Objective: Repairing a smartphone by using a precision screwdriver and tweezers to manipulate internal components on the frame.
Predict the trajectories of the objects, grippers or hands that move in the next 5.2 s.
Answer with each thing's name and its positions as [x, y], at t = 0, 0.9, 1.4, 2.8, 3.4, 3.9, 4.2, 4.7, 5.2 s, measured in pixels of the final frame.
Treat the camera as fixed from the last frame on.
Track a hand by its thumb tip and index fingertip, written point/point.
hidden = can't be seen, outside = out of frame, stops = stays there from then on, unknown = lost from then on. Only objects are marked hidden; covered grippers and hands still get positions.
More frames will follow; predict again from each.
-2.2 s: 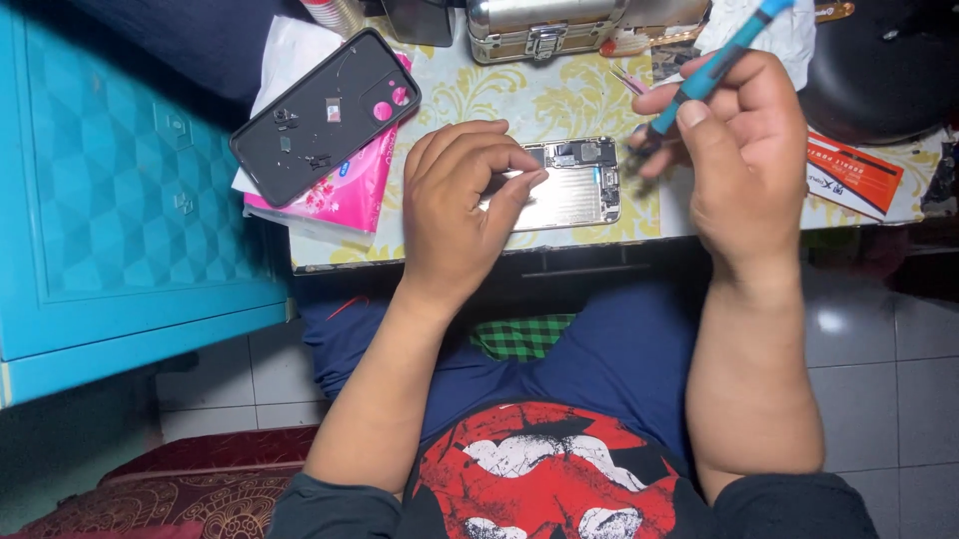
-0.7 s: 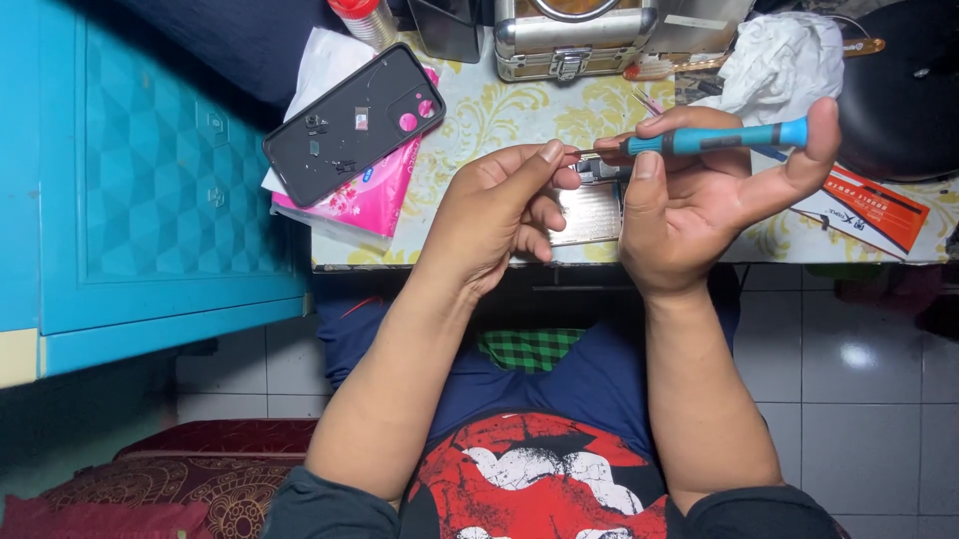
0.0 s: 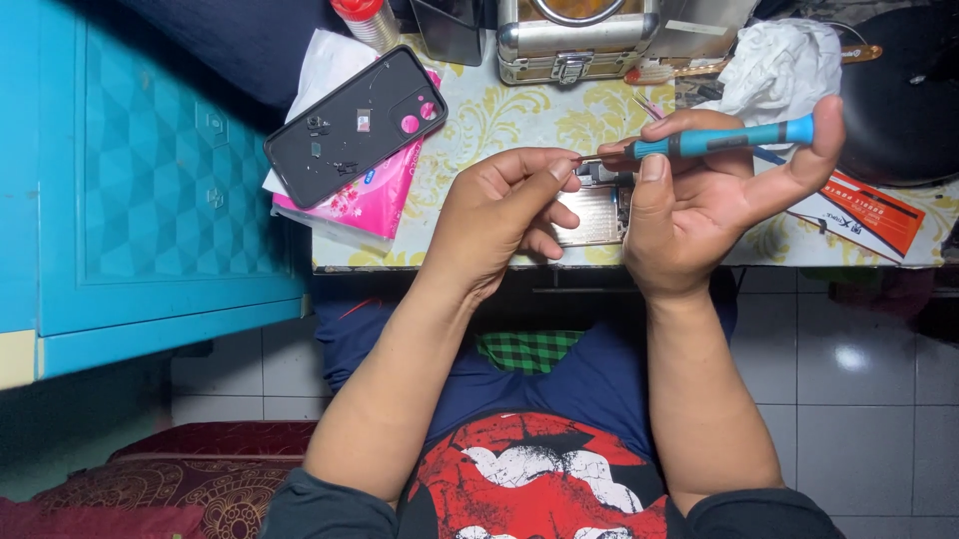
blue precision screwdriver: [692, 144] [697, 166] [687, 165] [688, 160] [656, 113] [643, 117] [642, 118] [641, 119] [627, 142]
left hand: [566, 167]/[578, 162] [551, 176]/[560, 171] [553, 177]/[558, 173] [555, 182]/[548, 162] [592, 267]/[550, 207] [595, 285]/[574, 191] stops
right hand: [659, 148]/[821, 109] [657, 167]/[827, 146] [646, 167]/[810, 143] [651, 163]/[815, 135] [633, 134]/[727, 44] [625, 138]/[708, 53] [624, 139]/[706, 53] [624, 140]/[707, 55] [613, 161]/[677, 101]

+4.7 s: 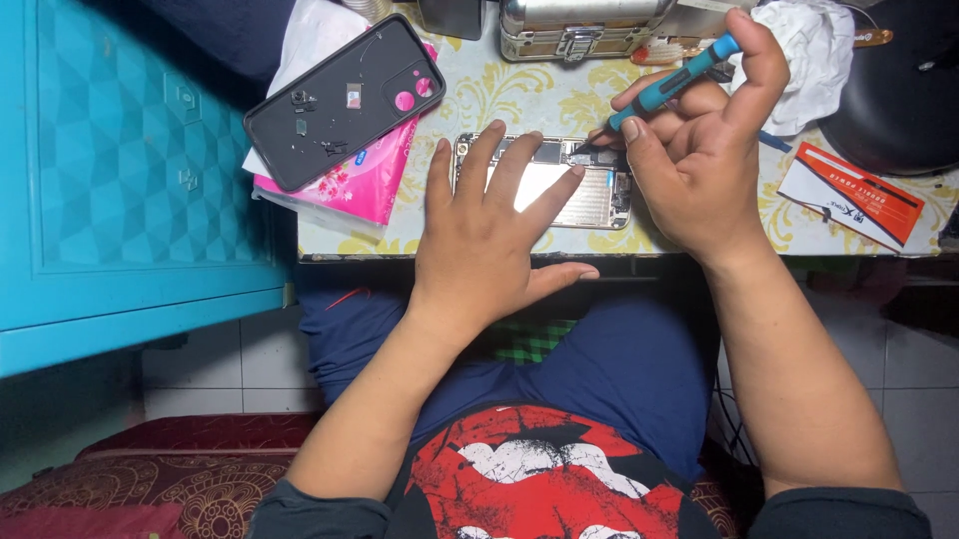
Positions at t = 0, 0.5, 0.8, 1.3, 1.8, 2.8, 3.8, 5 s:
blue precision screwdriver: [653, 96] [643, 118] [635, 124] [606, 103] [592, 123] hidden [642, 89] [633, 95]
left hand: [597, 274]/[580, 172] [597, 274]/[579, 173] [598, 273]/[579, 171] [591, 272]/[570, 172] [564, 275]/[574, 169] [559, 274]/[577, 167] [565, 197]/[540, 157] [264, 143]/[277, 124]
right hand: [633, 119]/[729, 26] [624, 140]/[702, 73] [619, 145]/[690, 87] [607, 117]/[644, 73] [596, 98]/[690, 68] unknown

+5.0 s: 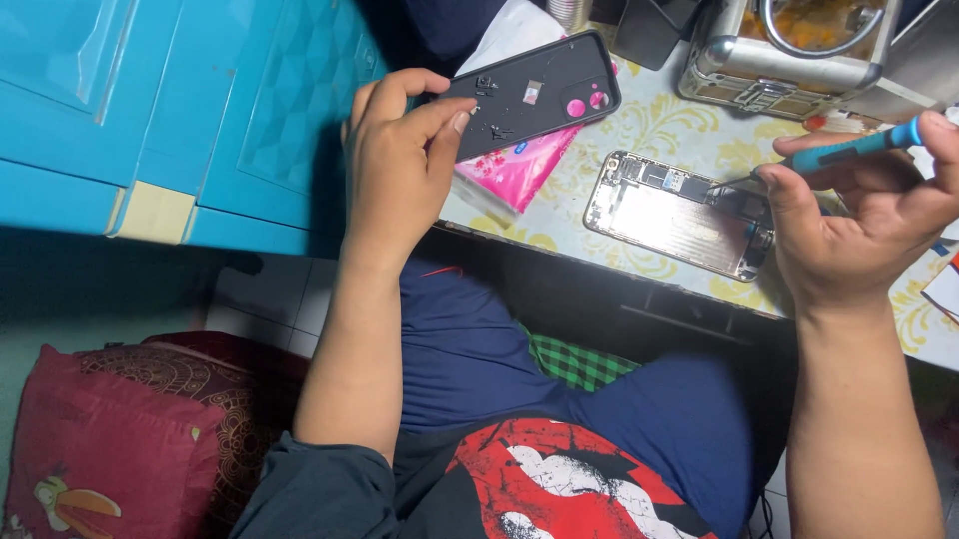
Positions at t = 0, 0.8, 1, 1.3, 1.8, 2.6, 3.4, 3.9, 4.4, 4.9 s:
blue precision screwdriver: [812, 159] [821, 157] [827, 157] [912, 138] [886, 228] [873, 232] [868, 219] [874, 203] [853, 187] [845, 186]
left hand: [455, 115]/[469, 102] [486, 164]/[462, 123] [481, 145]/[464, 117] [583, 135]/[577, 133] [737, 208]/[726, 202] [729, 207]/[721, 204] [737, 211]/[729, 204] [744, 231]/[718, 189] [724, 299]/[725, 210] [717, 321]/[727, 207]
right hand: [772, 157]/[915, 125] [773, 160]/[922, 130] [783, 157]/[936, 129] [879, 133]/outside [829, 218]/outside [811, 222]/outside [808, 212]/outside [817, 200]/outside [810, 197]/outside [800, 193]/[949, 164]

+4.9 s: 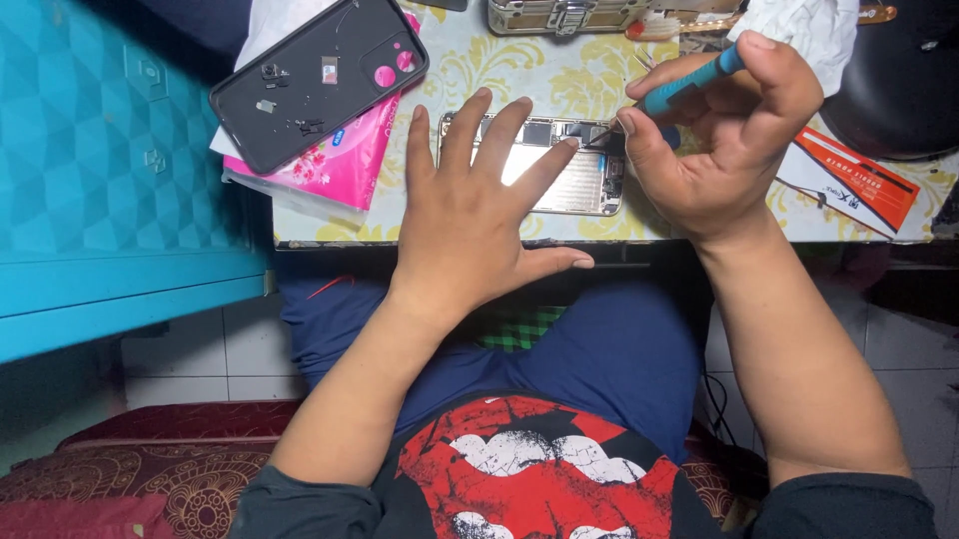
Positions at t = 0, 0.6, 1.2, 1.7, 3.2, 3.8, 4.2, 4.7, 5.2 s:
blue precision screwdriver: [661, 97] [654, 101] [654, 104] [652, 105] [634, 87] [630, 92] [626, 96] [642, 87] [657, 83]
left hand: [595, 264]/[569, 146] [595, 264]/[572, 144] [595, 265]/[573, 143] [597, 266]/[573, 142] [591, 264]/[573, 152] [589, 263]/[573, 153] [588, 264]/[573, 155] [593, 251]/[559, 148] [557, 152]/[551, 139]
right hand: [628, 113]/[740, 51] [621, 116]/[729, 60] [622, 118]/[731, 62] [620, 120]/[725, 67] [605, 100]/[705, 42] [597, 107]/[697, 49] [595, 113]/[694, 59] [610, 100]/[720, 40] [620, 96]/[750, 29]

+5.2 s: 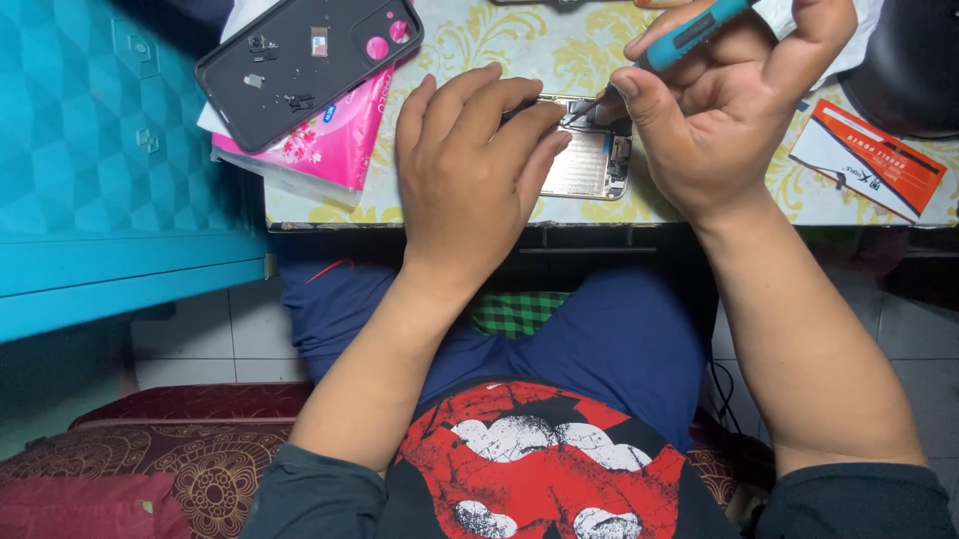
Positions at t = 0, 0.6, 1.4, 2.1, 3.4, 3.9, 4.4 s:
blue precision screwdriver: [668, 49] [713, 84] [652, 121] [658, 118] [659, 34] [645, 42] [641, 46]
left hand: [559, 127]/[553, 112] [553, 129]/[540, 138] [548, 132]/[532, 144] [547, 133]/[537, 145] [595, 243]/[571, 144] [587, 239]/[575, 134] [588, 241]/[574, 137]
right hand: [628, 65]/outside [666, 79]/[863, 39] [612, 119]/[765, 100] [611, 119]/[768, 100] [629, 54]/outside [609, 65]/outside [608, 71]/outside

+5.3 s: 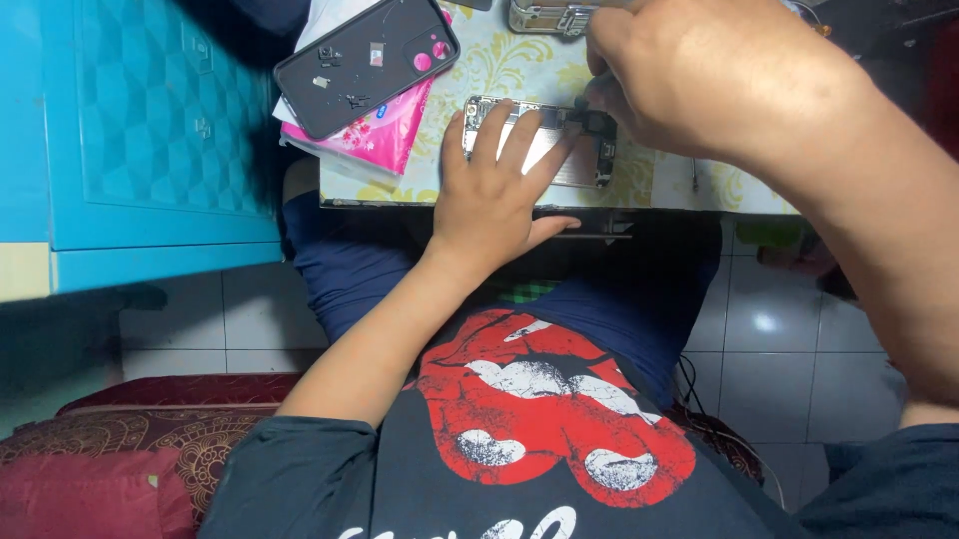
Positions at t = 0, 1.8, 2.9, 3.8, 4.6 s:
blue precision screwdriver: [593, 93] hidden [692, 98] [712, 94] [729, 143]
left hand: [574, 223]/[567, 141] [572, 223]/[575, 121] [389, 138]/[326, 91] [321, 62]/[316, 60] [596, 132]/[585, 124]

